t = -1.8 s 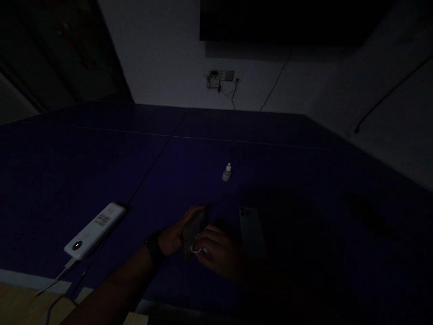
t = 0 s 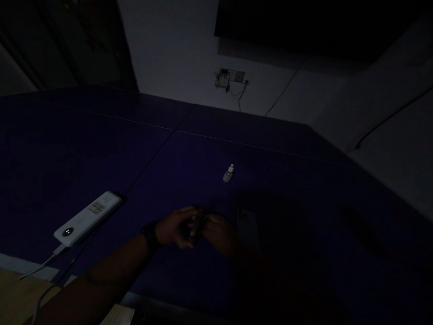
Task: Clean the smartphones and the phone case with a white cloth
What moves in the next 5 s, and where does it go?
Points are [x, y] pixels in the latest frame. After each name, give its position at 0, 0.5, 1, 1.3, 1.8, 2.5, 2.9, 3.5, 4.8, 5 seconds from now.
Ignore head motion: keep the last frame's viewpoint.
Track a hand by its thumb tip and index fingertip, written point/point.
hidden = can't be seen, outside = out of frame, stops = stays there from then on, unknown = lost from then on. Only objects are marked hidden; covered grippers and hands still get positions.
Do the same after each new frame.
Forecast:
patterned phone case: [196, 225] [195, 226] [197, 225] [196, 227] [196, 226] [198, 229] [198, 234] [195, 228] [194, 234] [192, 234]
white cloth: hidden hidden hidden hidden hidden hidden hidden [204, 252] [208, 204] [208, 204]
left hand: [197, 252]/[203, 224] [196, 253]/[204, 222] [197, 251]/[204, 221] [197, 250]/[204, 222] [196, 255]/[204, 222] [197, 253]/[204, 223] [197, 255]/[203, 223] [184, 272]/[201, 203] [183, 279]/[203, 209] [183, 279]/[204, 209]
right hand: [197, 235]/[194, 237] [198, 235]/[193, 235] [198, 235]/[196, 239] [197, 239]/[192, 239] [198, 234]/[195, 236] [194, 245]/[190, 243] [193, 250]/[188, 249] [187, 261]/[190, 257] [200, 220]/[198, 224] [196, 229]/[197, 232]

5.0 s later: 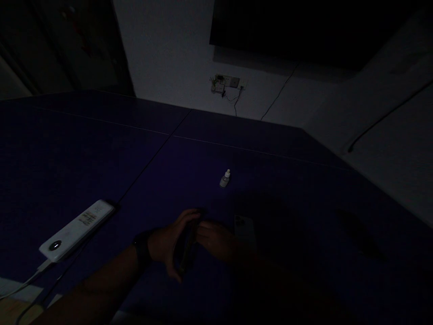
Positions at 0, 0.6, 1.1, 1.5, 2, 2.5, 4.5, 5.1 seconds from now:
white cloth: [205, 211] [205, 212] hidden hidden hidden hidden [191, 255] [191, 257]
right hand: [192, 238]/[193, 241] [196, 230]/[193, 233] [195, 230]/[192, 232] [195, 230]/[194, 232] [192, 244]/[192, 249] [191, 244]/[190, 248] [188, 255]/[188, 259] [188, 268]/[186, 273]

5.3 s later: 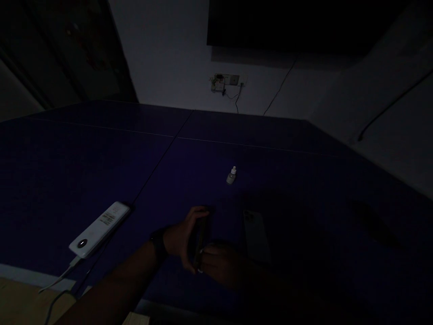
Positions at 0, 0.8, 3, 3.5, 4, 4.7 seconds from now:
patterned phone case: [199, 239] [199, 238] [199, 239] [199, 240] [210, 249] [205, 237]
white cloth: [201, 259] hidden [201, 259] [202, 260] [261, 242] [254, 229]
left hand: [192, 288]/[209, 216] [190, 287]/[208, 215] [193, 284]/[208, 215] [193, 285]/[208, 216] [202, 296]/[224, 229] [193, 258]/[202, 221]
right hand: [198, 270]/[200, 273] [199, 255]/[203, 259] [200, 269]/[203, 271] [200, 269]/[200, 275] [263, 230]/[260, 228] [252, 231]/[251, 225]

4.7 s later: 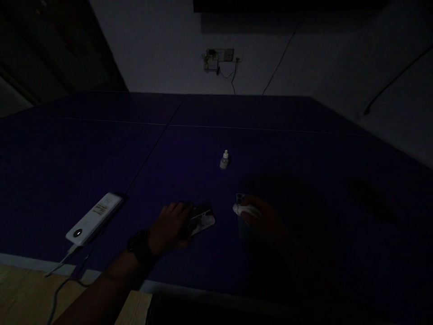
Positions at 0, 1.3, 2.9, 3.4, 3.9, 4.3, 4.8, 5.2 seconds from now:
white cloth: [244, 210] [203, 206] [200, 201] [205, 206] [201, 206] [199, 210] [199, 221] [199, 226]
left hand: [187, 240]/[195, 206] [201, 256]/[190, 198] [200, 257]/[190, 198] stops
right hand: [242, 213]/[242, 207] [205, 214]/[199, 214] [204, 205]/[201, 209] [206, 210]/[206, 215] [203, 211]/[204, 216] [202, 211]/[201, 216] [203, 226]/[199, 228] [202, 227]/[198, 230]

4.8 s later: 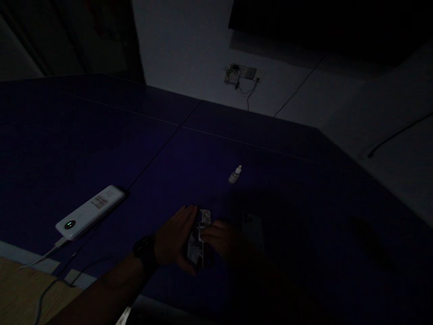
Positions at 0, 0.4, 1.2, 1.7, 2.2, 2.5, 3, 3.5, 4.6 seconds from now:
white cloth: [202, 235] [200, 240] [202, 228] [208, 219] [207, 235] [207, 226] [205, 237] [203, 245] [210, 234]
right hand: [205, 241]/[200, 241] [204, 242]/[199, 245] [209, 232]/[203, 235] [211, 227]/[206, 231] [206, 238]/[204, 244] [211, 230]/[207, 234] [207, 243]/[202, 245] [205, 246]/[201, 250] [216, 239]/[207, 242]

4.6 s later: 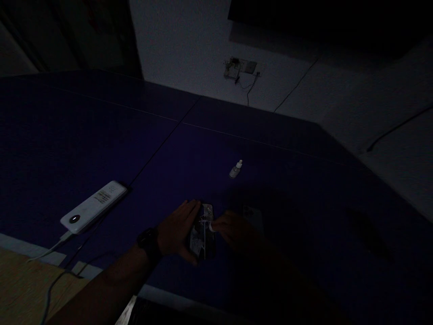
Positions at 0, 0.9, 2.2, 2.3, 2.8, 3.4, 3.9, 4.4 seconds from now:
white cloth: [212, 227] [211, 247] [203, 256] [201, 249] [209, 233] [204, 230] [202, 226] [198, 217]
right hand: [218, 231]/[209, 234] [213, 250]/[208, 256] [210, 257]/[203, 263] [208, 251]/[200, 255] [214, 241]/[206, 246] [212, 233]/[203, 235] [203, 229]/[197, 233] [200, 222]/[196, 225]

